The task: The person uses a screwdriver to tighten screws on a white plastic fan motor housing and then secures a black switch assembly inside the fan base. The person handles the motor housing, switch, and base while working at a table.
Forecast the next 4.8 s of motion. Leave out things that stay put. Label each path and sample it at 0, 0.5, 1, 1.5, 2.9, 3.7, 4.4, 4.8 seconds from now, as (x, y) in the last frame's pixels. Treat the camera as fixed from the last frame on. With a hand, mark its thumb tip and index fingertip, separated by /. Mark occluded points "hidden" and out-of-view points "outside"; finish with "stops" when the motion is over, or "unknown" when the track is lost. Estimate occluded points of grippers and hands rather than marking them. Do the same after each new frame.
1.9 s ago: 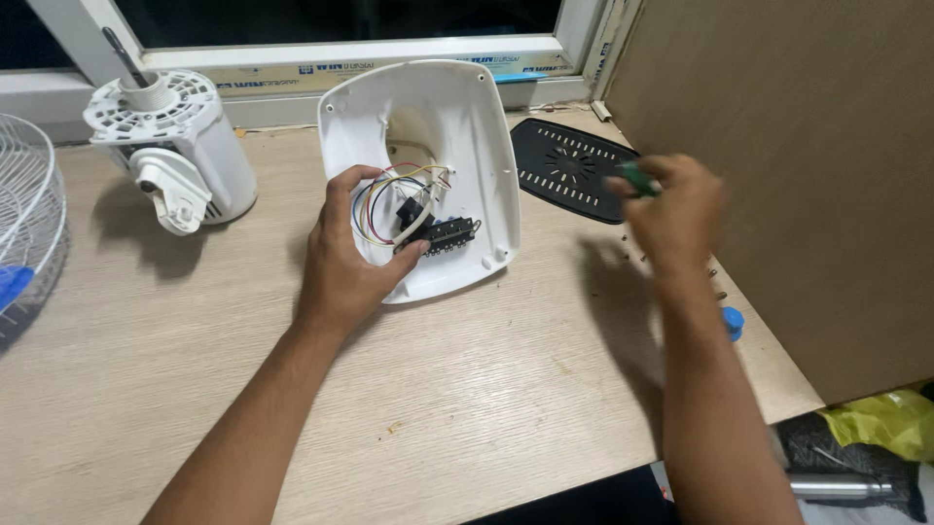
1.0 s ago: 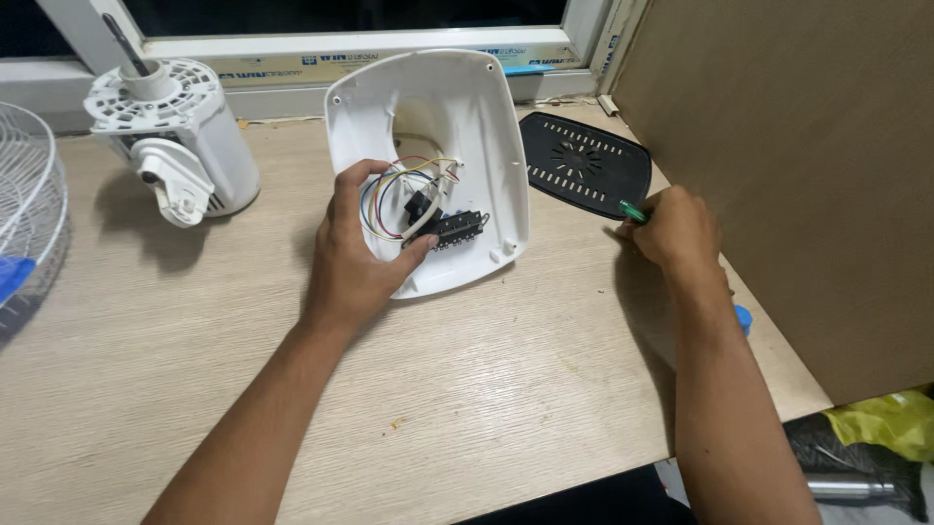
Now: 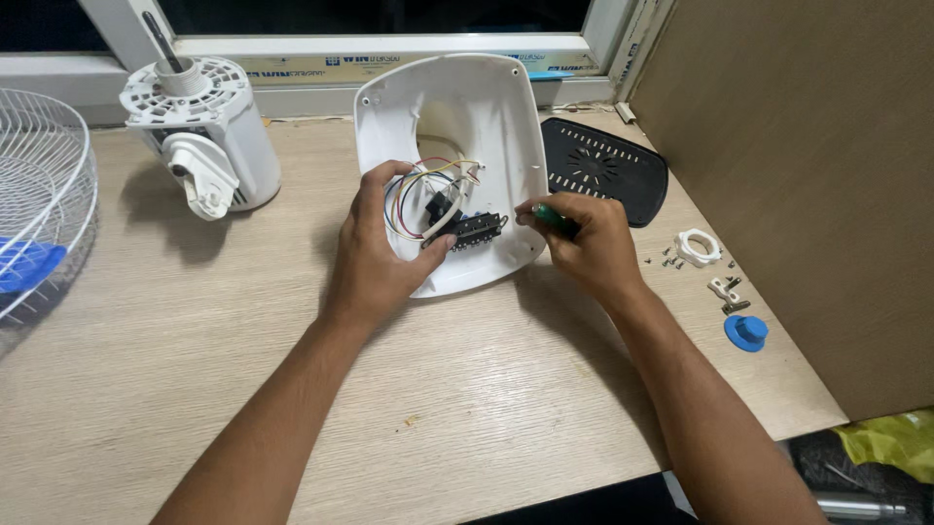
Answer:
green-handled screwdriver: (549, 217) (539, 215) (535, 220) (530, 218) (518, 224) (588, 189) (550, 207) (547, 215)
right hand: (533, 221)/(519, 205) (519, 217)/(511, 206) (523, 218)/(511, 205) (513, 226)/(507, 212) (511, 223)/(511, 212) (562, 181)/(562, 188) (527, 204)/(533, 200) (519, 211)/(539, 207)

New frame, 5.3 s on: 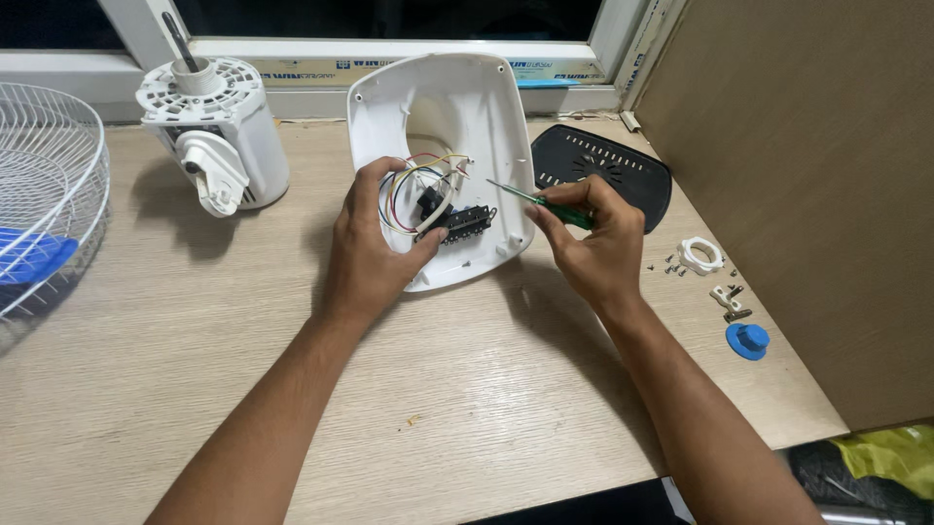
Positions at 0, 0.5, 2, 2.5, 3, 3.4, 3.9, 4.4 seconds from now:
green-handled screwdriver: (555, 209) (528, 228) (569, 208) (569, 211) (697, 213) (741, 253) (738, 241) (611, 190)
right hand: (530, 207)/(546, 198) (502, 239)/(505, 235) (554, 215)/(556, 215) (564, 232)/(563, 225) (678, 237)/(683, 231) (744, 275)/(744, 275) (749, 272)/(752, 272) (571, 185)/(565, 177)

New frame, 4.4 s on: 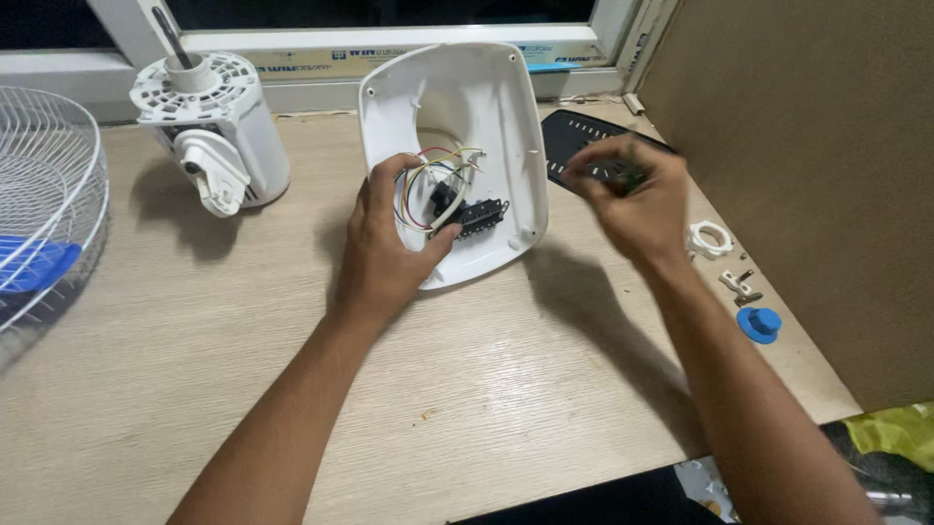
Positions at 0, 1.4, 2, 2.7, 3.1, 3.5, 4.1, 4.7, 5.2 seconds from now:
green-handled screwdriver: (625, 176) (548, 220) (543, 216) (535, 220) (538, 216) (539, 213) (537, 223) (537, 223) (558, 210)
right hand: (583, 172)/(576, 164) (518, 212)/(514, 201) (508, 212)/(509, 203) (512, 212)/(510, 200) (507, 211)/(514, 200) (506, 211)/(511, 200) (519, 216)/(511, 205) (513, 213)/(512, 203) (526, 197)/(536, 187)

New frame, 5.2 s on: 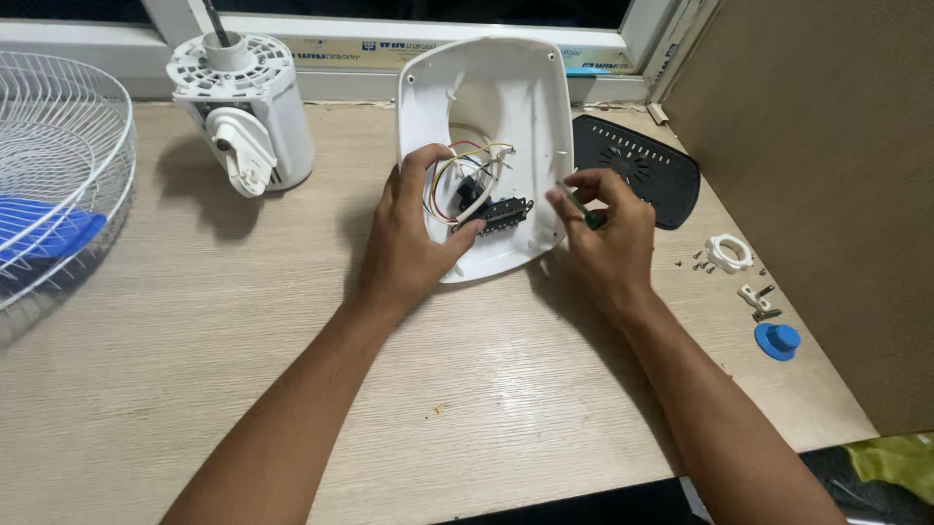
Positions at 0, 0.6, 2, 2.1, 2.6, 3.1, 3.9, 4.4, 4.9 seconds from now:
green-handled screwdriver: (584, 210) (610, 203) (594, 218) (594, 218) (594, 218) (584, 216) (583, 212) (582, 216) (586, 223)
right hand: (552, 195)/(563, 186) (578, 195)/(585, 185) (564, 214)/(574, 207) (564, 215)/(573, 208) (560, 216)/(579, 199) (558, 228)/(576, 206) (560, 218)/(574, 200) (562, 219)/(576, 214) (552, 223)/(579, 213)

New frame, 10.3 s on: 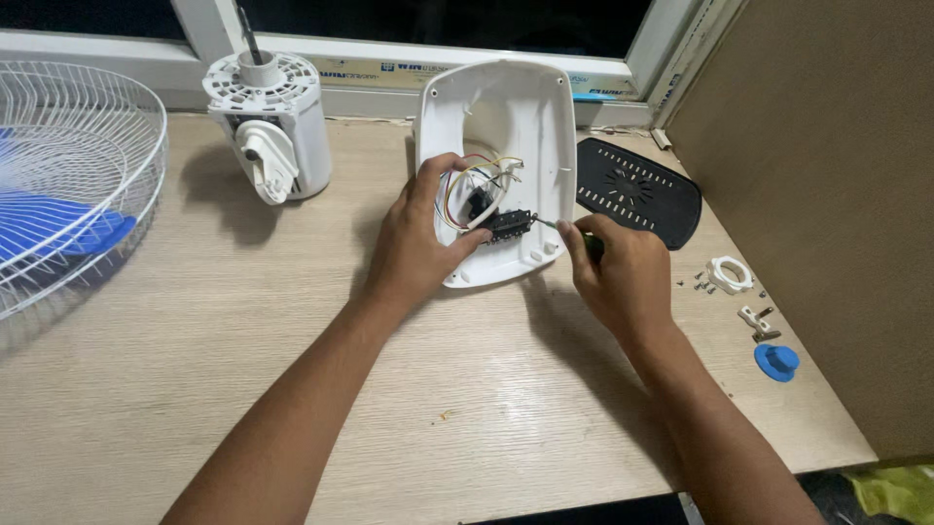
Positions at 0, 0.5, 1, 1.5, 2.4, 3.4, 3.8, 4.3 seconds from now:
right hand: (559, 225)/(570, 231) (558, 223)/(577, 232) (558, 226)/(579, 235) (557, 231)/(578, 231) (565, 232)/(586, 217) (559, 234)/(582, 226) (561, 237)/(578, 230) (568, 227)/(573, 244)

